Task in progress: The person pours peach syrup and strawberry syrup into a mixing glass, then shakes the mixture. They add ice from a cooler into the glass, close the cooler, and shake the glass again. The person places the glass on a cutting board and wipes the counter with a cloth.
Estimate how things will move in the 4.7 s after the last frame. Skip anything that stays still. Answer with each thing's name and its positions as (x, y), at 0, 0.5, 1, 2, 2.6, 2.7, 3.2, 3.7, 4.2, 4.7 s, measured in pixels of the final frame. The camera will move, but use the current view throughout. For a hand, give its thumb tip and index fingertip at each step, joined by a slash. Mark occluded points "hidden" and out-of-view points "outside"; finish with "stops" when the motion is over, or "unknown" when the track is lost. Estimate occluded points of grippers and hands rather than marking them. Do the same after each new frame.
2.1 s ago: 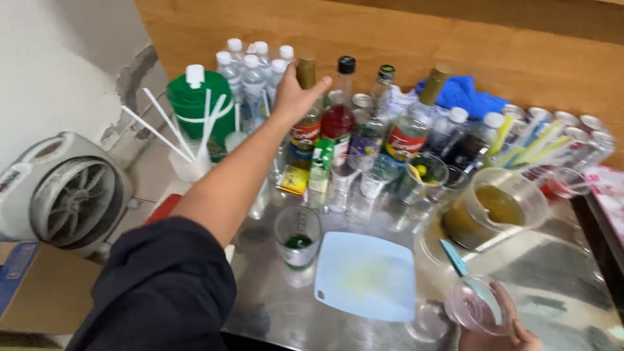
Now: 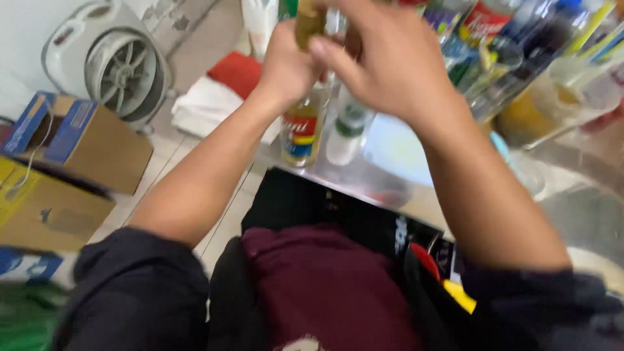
Torani peach syrup bottle: (303, 112) (298, 116) (305, 106) (289, 118) (287, 110) (286, 110) (285, 107) (284, 107) (284, 106) (294, 113)
gold bottle cap: hidden (311, 11) (310, 69) (309, 149) (308, 143) (306, 142) (306, 141) (305, 141) (306, 142) (312, 143)
left hand: (338, 43)/(328, 56) (347, 55)/(335, 66) (316, 160)/(281, 83) (277, 160)/(272, 95) (267, 156)/(270, 87) (266, 155)/(266, 89) (266, 154)/(270, 85) (264, 151)/(273, 81) (265, 152)/(270, 82) (284, 157)/(284, 92)
right hand: (316, 47)/(325, 15) (304, 35)/(300, 20) unknown

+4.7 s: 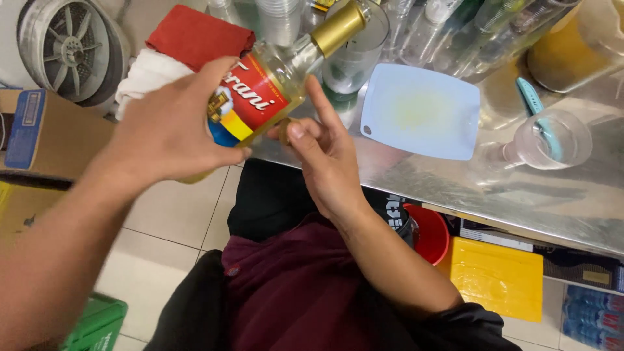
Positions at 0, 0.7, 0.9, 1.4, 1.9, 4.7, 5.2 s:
Torani peach syrup bottle: (255, 93) (300, 64) (299, 74) outside outside outside outside
gold bottle cap: (286, 132) outside outside outside outside outside hidden
left hand: (252, 155)/(237, 63) (297, 129)/(280, 39) (286, 129)/(283, 38) outside outside outside (275, 96)/outside
right hand: (294, 128)/(314, 79) outside outside unknown

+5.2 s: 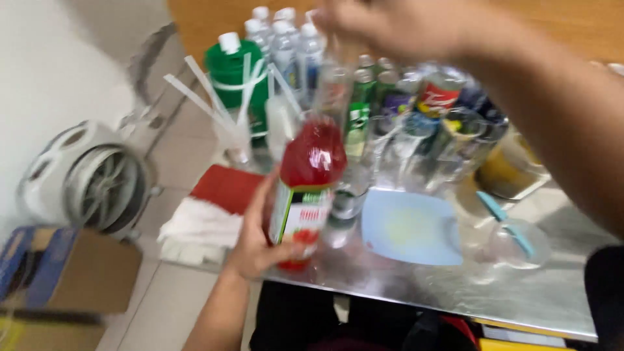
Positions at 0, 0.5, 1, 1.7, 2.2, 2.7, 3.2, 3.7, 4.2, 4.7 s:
red strawberry syrup bottle: (307, 185) (292, 276) (289, 263) (266, 241) (253, 220) (255, 214) (265, 207) (269, 198) (274, 196) (275, 195)
black bottle cap: hidden hidden (329, 247) (337, 225) (357, 174) (355, 173) (358, 174) (361, 175) (365, 178) (365, 179)
left hand: (306, 248)/(278, 165) (269, 347)/(273, 259) (269, 317)/(266, 244) (237, 293)/(249, 220) (212, 269)/(237, 204) (212, 252)/(240, 191) (220, 247)/(252, 200) (246, 229)/(266, 185) (266, 228)/(275, 183) (264, 227)/(277, 182)

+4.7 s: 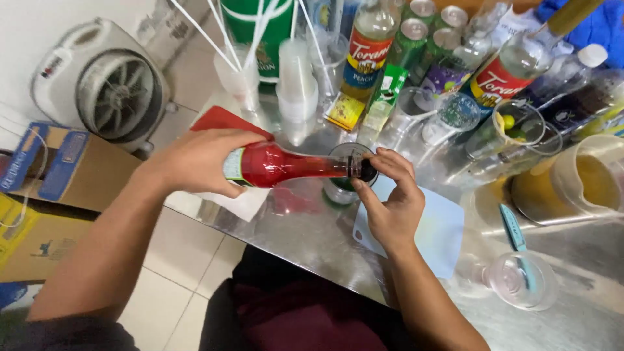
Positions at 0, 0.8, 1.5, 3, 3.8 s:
red strawberry syrup bottle: (263, 164) (257, 169) (256, 168) (271, 174) (265, 172)
black bottle cap: (368, 170) (366, 171) (365, 170) (365, 156) (353, 163)
left hand: (244, 197)/(270, 148) (238, 188)/(264, 148) (240, 183)/(265, 145) (261, 207)/(273, 149) (263, 209)/(266, 150)
right hand: (355, 177)/(372, 160) (359, 183)/(376, 169) (358, 184)/(375, 168) (359, 168)/(360, 141) (353, 172)/(347, 150)

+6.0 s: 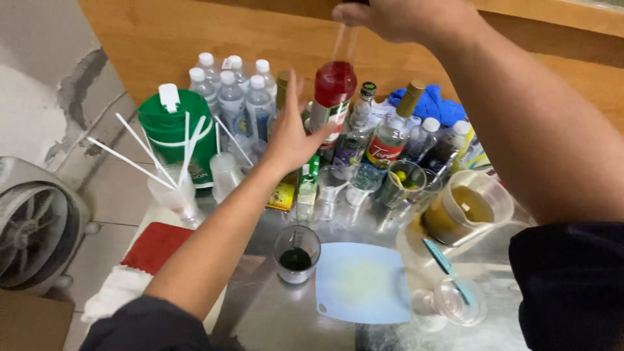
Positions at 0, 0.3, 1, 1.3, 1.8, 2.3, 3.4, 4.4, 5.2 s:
clear measuring shaker glass: (296, 254) (296, 254) (296, 254) (297, 258) (298, 248) (344, 229) (336, 225) (317, 225) (428, 240)
clear plastic shaker lid: (459, 301) (459, 301) (459, 301) (459, 301) (459, 301) (463, 301) (353, 209) (321, 209) (502, 256)
left hand: (338, 125)/(289, 71) (310, 181)/(293, 129) (301, 290)/(259, 235) (310, 284)/(277, 231) (310, 276)/(283, 222) (351, 253)/(339, 207) (345, 247)/(329, 204) (342, 249)/(310, 202) (329, 263)/(315, 203)

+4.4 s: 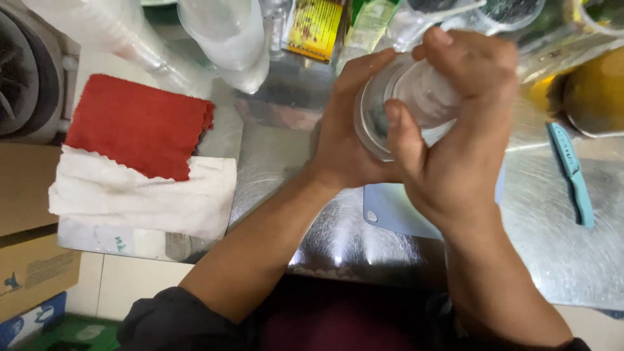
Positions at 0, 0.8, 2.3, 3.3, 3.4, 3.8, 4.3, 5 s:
clear measuring shaker glass: (385, 112) (598, 153) outside (493, 191) (523, 260) (599, 341) outside (530, 253)
clear plastic shaker lid: (429, 96) outside outside (618, 175) (597, 173) (615, 208) (616, 193) (617, 174)
left hand: (426, 158)/(379, 58) (411, 202)/(401, 69) (425, 153)/(414, 84) (428, 153)/(425, 89) (427, 153)/(425, 89) (429, 154)/(425, 90) (432, 159)/(433, 94) (433, 155)/(432, 94)
right hand: (395, 101)/(438, 39) outside outside outside/(614, 139) outside outside/(615, 137) outside outside/(570, 153)

